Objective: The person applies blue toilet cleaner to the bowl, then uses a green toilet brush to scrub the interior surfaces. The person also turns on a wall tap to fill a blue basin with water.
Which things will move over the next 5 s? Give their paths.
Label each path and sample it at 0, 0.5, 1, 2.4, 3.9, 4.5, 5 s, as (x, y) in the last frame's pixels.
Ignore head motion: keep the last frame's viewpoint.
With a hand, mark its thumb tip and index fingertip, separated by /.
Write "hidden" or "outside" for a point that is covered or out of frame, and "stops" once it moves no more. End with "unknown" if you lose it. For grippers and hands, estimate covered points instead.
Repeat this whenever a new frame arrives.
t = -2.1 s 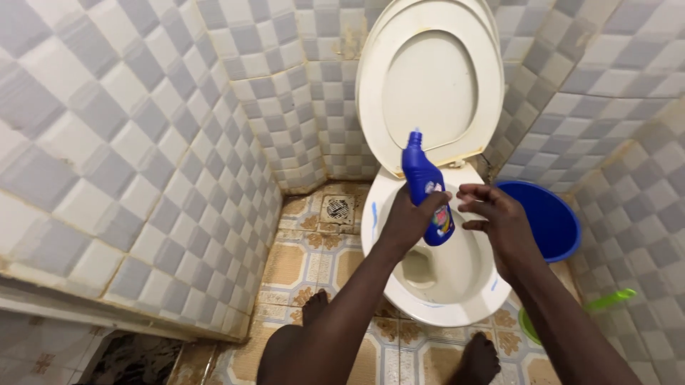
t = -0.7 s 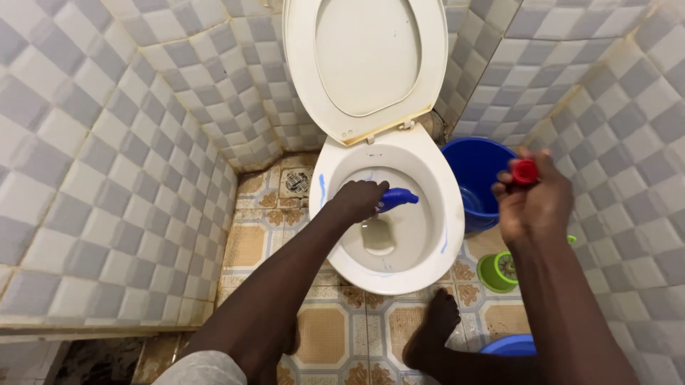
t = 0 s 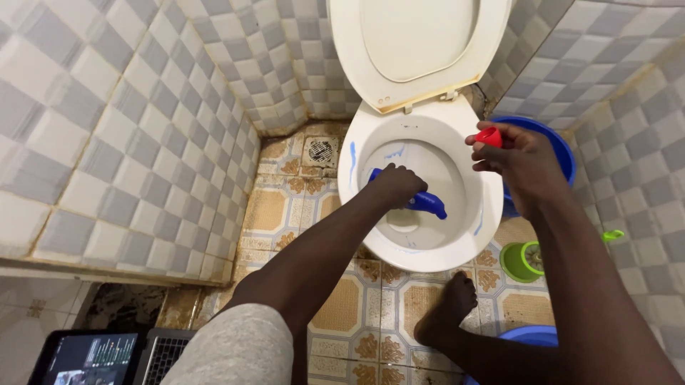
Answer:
blue toilet cleaner bottle: (418, 200) (430, 212) (438, 205) (422, 179) (386, 160) (380, 148) (368, 150)
red bottle cap: (489, 138) (489, 139) (487, 140) (508, 133) (414, 128) (402, 119) (392, 129)
left hand: (402, 204)/(422, 193) (426, 208)/(433, 209) (431, 202)/(438, 198) (410, 196)/(412, 179) (397, 179)/(389, 140) (389, 170)/(384, 122) (374, 173)/(372, 132)
right hand: (482, 151)/(478, 129) (481, 148)/(479, 129) (481, 150)/(477, 130) (497, 141)/(497, 122) (417, 143)/(413, 110) (397, 127)/(405, 102) (391, 135)/(398, 121)

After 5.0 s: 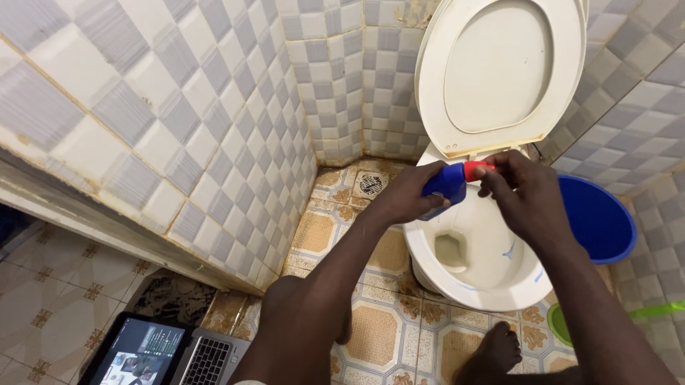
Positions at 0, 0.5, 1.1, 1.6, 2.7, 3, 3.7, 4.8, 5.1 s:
blue toilet cleaner bottle: (445, 186) (437, 193) (434, 186) (369, 195) (319, 231) (323, 231) (555, 102) outside hidden
red bottle cap: (476, 170) (467, 169) (461, 166) (370, 164) (315, 224) (318, 225) outside hidden hidden
left hand: (449, 206)/(450, 171) (443, 211)/(442, 178) (440, 205)/(437, 173) (376, 197)/(365, 171) (319, 230)/(314, 226) (321, 227)/(316, 227) outside/(555, 0) outside unknown
right hand: (477, 174)/(481, 164) (461, 177)/(469, 166) (463, 178)/(469, 158) (398, 196)/(399, 162) (354, 244)/(358, 214) (350, 235)/(354, 202) (505, 167)/(583, 79) outside unknown

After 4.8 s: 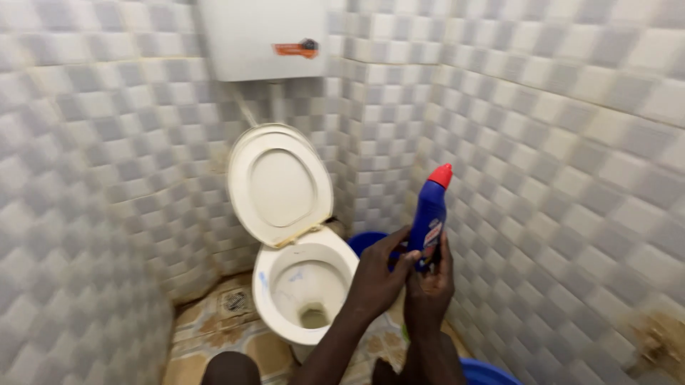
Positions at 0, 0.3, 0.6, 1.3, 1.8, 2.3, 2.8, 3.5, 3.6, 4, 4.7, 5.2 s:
blue toilet cleaner bottle: (428, 221) (519, 237) outside outside outside outside outside hidden hidden hidden hidden hidden
red bottle cap: (441, 175) (539, 181) outside outside outside hidden hidden hidden hidden hidden hidden hidden
brass tap handle: (666, 344) (666, 344) (666, 344) (666, 344) (666, 344) (666, 344) (666, 344) (666, 344) (666, 344) (666, 344) (656, 357) (664, 355)
left hand: (418, 253)/(411, 225) (500, 289)/(494, 242) (680, 372)/outside outside outside outside outside (614, 324)/(605, 281) (541, 302)/(534, 271) (467, 279)/(458, 248) (627, 383)/(619, 343) (582, 363)/(583, 338)
right hand: (409, 260)/(442, 234) (490, 270)/(532, 251) (684, 319)/outside outside outside unknown

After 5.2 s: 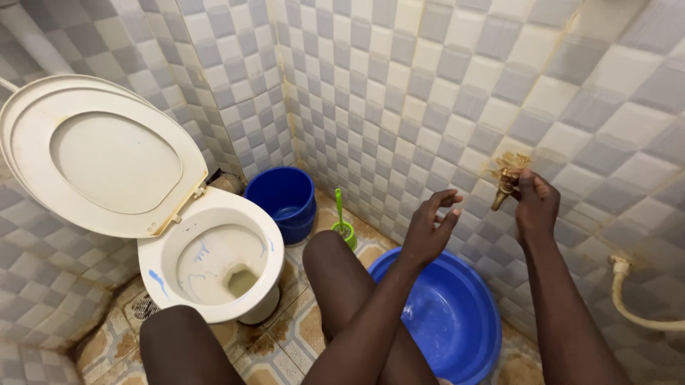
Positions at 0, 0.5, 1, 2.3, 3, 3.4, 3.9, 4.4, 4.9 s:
left hand: (457, 211)/(454, 190) (449, 211)/(444, 190) (452, 213)/(448, 190) (477, 216)/(470, 185) (460, 227)/(453, 196) (451, 230)/(443, 200) (438, 228)/(431, 199) stops
right hand: (524, 172)/(513, 172) (516, 179)/(521, 177) (529, 164)/(522, 168) (527, 170)/(512, 169) (520, 172)/(515, 176) (526, 177)/(512, 179) (523, 173)/(529, 179) (536, 164)/(517, 175) (527, 178)/(515, 182)

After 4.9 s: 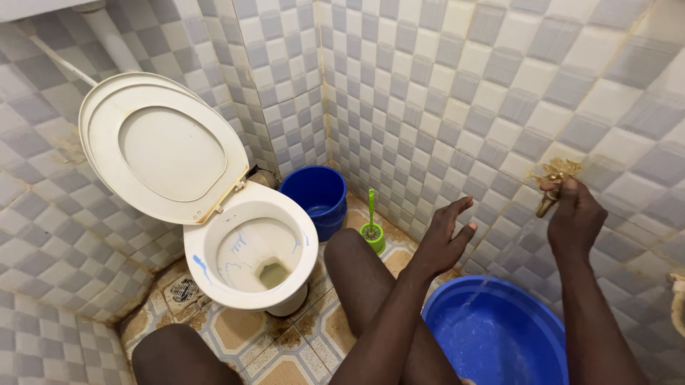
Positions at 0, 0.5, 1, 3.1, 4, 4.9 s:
green toilet brush: (371, 213) (371, 213) (371, 213) hidden (377, 215) (417, 194)
left hand: (473, 227)/(469, 199) (475, 227)/(470, 199) (472, 228)/(468, 199) (384, 185)/(374, 172) (402, 188)/(397, 175) (436, 204)/(423, 185)
right hand: (569, 180)/(554, 184) (567, 173)/(563, 181) (567, 174)/(552, 173) (385, 205)/(386, 204) (396, 192)/(393, 192) (424, 195)/(424, 192)

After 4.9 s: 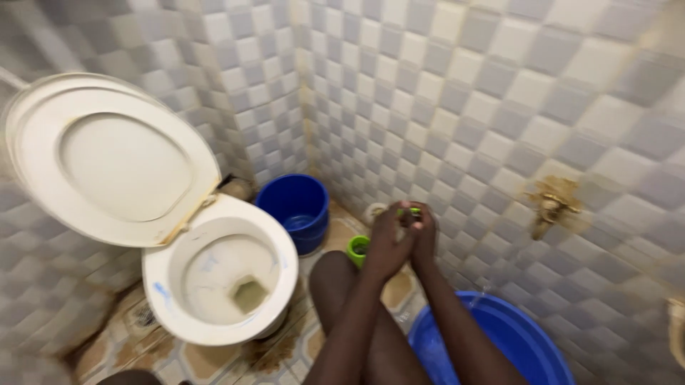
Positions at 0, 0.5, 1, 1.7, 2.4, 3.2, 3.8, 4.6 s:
green toilet brush: (398, 214) (399, 211) (388, 208) (219, 188) (201, 231) (228, 254) (220, 245) (211, 274)
left hand: (419, 227)/(405, 204) (418, 226)/(398, 205) (386, 210)/(376, 197) (210, 224)/(206, 212) (232, 237)/(228, 227) (174, 264)/(168, 255) (173, 262)/(168, 253) (159, 255)/(156, 247)
right hand: (407, 211)/(407, 207) (423, 204)/(418, 205) (421, 196)/(415, 198) (267, 144)/(269, 148) (210, 220)/(225, 222) (232, 236)/(242, 235) (231, 234)/(241, 233) (222, 254)/(226, 265)

